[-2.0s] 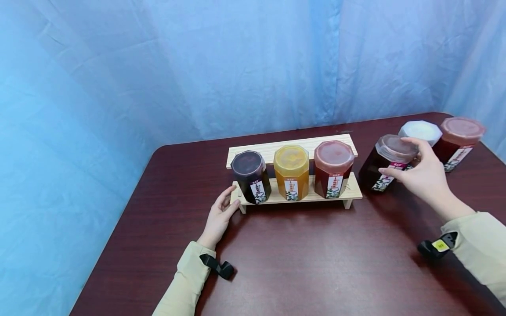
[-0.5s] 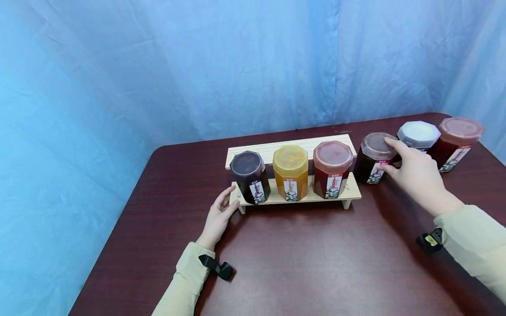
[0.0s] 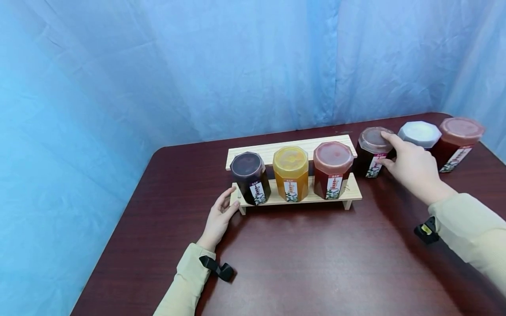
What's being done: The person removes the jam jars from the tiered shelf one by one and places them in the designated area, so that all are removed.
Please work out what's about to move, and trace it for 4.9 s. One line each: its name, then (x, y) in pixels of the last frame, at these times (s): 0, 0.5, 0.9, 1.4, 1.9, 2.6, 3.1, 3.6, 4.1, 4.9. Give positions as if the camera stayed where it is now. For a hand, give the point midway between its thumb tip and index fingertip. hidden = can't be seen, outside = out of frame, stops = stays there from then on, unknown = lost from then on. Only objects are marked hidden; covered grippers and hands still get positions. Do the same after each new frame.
right hand: (382, 147) (381, 144) (381, 143) (383, 144) (388, 149) (382, 155) (371, 155) (361, 152) (338, 164) (332, 168)

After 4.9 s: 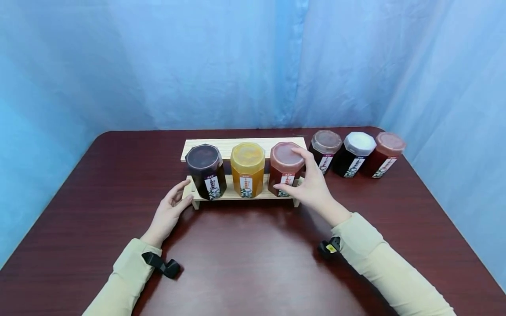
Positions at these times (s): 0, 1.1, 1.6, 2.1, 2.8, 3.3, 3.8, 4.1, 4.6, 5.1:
red jam jar: (285, 169) (287, 170) (288, 172) (289, 176) (289, 177) (304, 180) (331, 182) (346, 187) (372, 191) (387, 187)
right hand: (287, 168) (289, 168) (290, 170) (291, 174) (293, 176) (308, 178) (336, 179) (351, 183) (375, 185) (391, 181)

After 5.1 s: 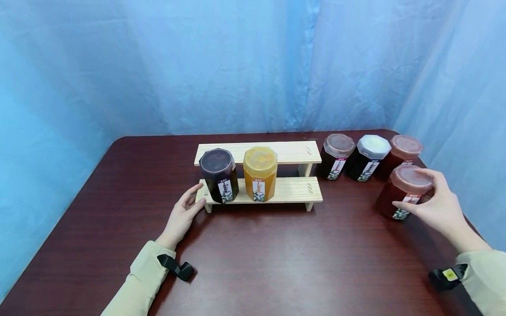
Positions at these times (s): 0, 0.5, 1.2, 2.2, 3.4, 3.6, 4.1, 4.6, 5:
red jam jar: (403, 191) (409, 189) (412, 183) (413, 182) (418, 182) stops
right hand: (408, 185) (414, 184) (417, 178) (416, 176) (388, 171) (377, 174) (348, 177) (316, 173) (283, 173)

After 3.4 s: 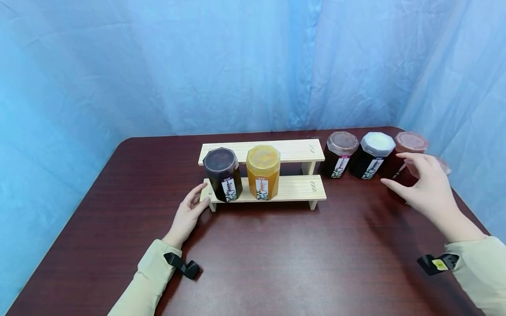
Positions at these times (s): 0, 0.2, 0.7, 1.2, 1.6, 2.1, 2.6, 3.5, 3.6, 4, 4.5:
right hand: (392, 169) (381, 171) (352, 175) (319, 172) (286, 171) (271, 174) (268, 172) stops

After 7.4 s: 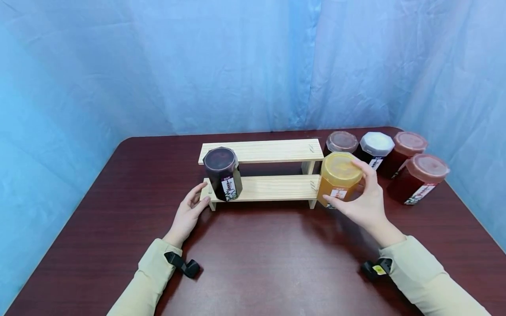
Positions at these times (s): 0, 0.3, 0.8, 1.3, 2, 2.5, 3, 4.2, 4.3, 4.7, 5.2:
yellow jam jar: (338, 180) (348, 181) (362, 185) (370, 187) (375, 188) (378, 189) (378, 189) (380, 182) stops
right hand: (342, 180) (353, 179) (367, 181) (373, 182) (380, 181) (383, 183) (384, 182) (386, 176) stops

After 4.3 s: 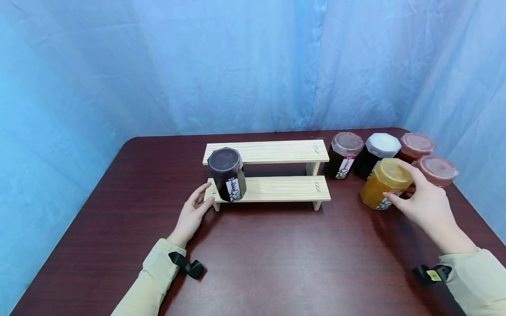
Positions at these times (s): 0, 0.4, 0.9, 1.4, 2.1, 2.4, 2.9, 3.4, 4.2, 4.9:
right hand: (393, 177) (394, 176) (394, 175) (393, 174) (398, 183) (392, 185) (374, 186) (346, 183) (294, 178) (258, 176)

